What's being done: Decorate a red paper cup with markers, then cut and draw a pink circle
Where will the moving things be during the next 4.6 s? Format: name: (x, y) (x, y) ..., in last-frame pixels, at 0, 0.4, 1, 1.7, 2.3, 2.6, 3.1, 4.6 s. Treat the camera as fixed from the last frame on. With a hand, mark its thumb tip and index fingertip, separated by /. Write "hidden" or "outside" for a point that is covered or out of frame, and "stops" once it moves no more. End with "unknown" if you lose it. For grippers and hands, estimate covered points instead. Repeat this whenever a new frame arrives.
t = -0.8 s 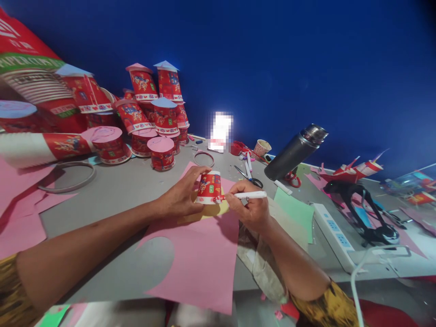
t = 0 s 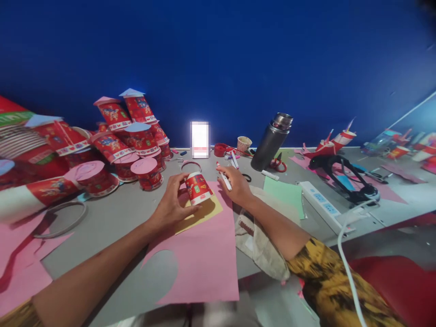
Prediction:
white marker with red tip: (225, 178) (225, 175) (236, 168) hidden hidden hidden hidden (236, 163)
left hand: (201, 204)/(190, 176) (198, 200)/(186, 175) (198, 197)/(185, 176) (198, 195)/(185, 176) (201, 196)/(185, 176) (200, 196)/(185, 176) (198, 197)/(185, 178) (188, 205)/(190, 175)
right hand: (219, 179)/(215, 171) (227, 180)/(219, 166) (241, 170)/(232, 163) (246, 164)/(241, 160) (241, 166)/(237, 160) (244, 162)/(240, 157) (233, 161)/(237, 156) (221, 173)/(226, 176)

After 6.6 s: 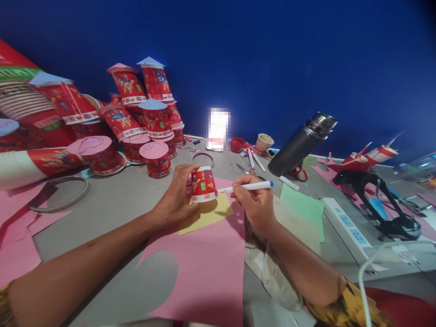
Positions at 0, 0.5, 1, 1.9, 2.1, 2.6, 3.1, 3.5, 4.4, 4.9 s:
white marker with blue end: (248, 187) (242, 198) (237, 206) (235, 203) (239, 201) (237, 200) (239, 199) stops
right hand: (233, 184)/(232, 188) (225, 197)/(224, 200) (219, 202)/(218, 206) (219, 202)/(218, 206) (221, 199)/(220, 203) (221, 200)/(220, 203) (222, 197)/(222, 202) stops

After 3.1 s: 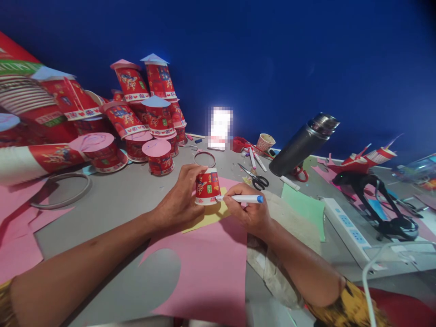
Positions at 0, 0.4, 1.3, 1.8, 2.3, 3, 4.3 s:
left hand: (202, 200)/(210, 170) (202, 200)/(208, 169) (204, 200)/(209, 170) (202, 200)/(209, 170) (202, 200)/(209, 169) (209, 199)/(210, 168) (212, 200)/(210, 169)

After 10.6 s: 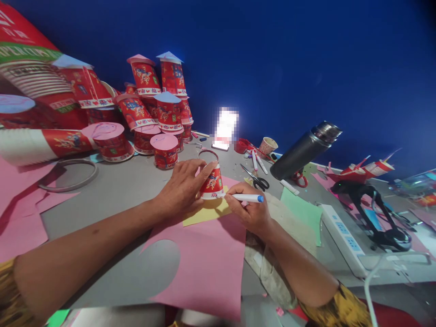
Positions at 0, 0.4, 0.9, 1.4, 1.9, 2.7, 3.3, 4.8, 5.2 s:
white marker with blue end: (243, 197) (242, 196) (244, 196) (241, 198) (240, 198) (234, 199) (239, 195) (243, 196) (246, 197)
left hand: (204, 193)/(218, 165) (204, 192)/(218, 165) (203, 192)/(218, 166) (205, 193)/(219, 166) (205, 192)/(218, 166) (210, 194)/(215, 161) (216, 200)/(211, 162) (206, 196)/(216, 164) (206, 196)/(216, 164)
right hand: (226, 195)/(225, 198) (227, 195)/(225, 198) (227, 193)/(226, 197) (223, 197)/(221, 199) (225, 196)/(223, 199) (226, 195)/(221, 191) (232, 190)/(229, 187) (227, 195)/(225, 198) (230, 194)/(227, 198)

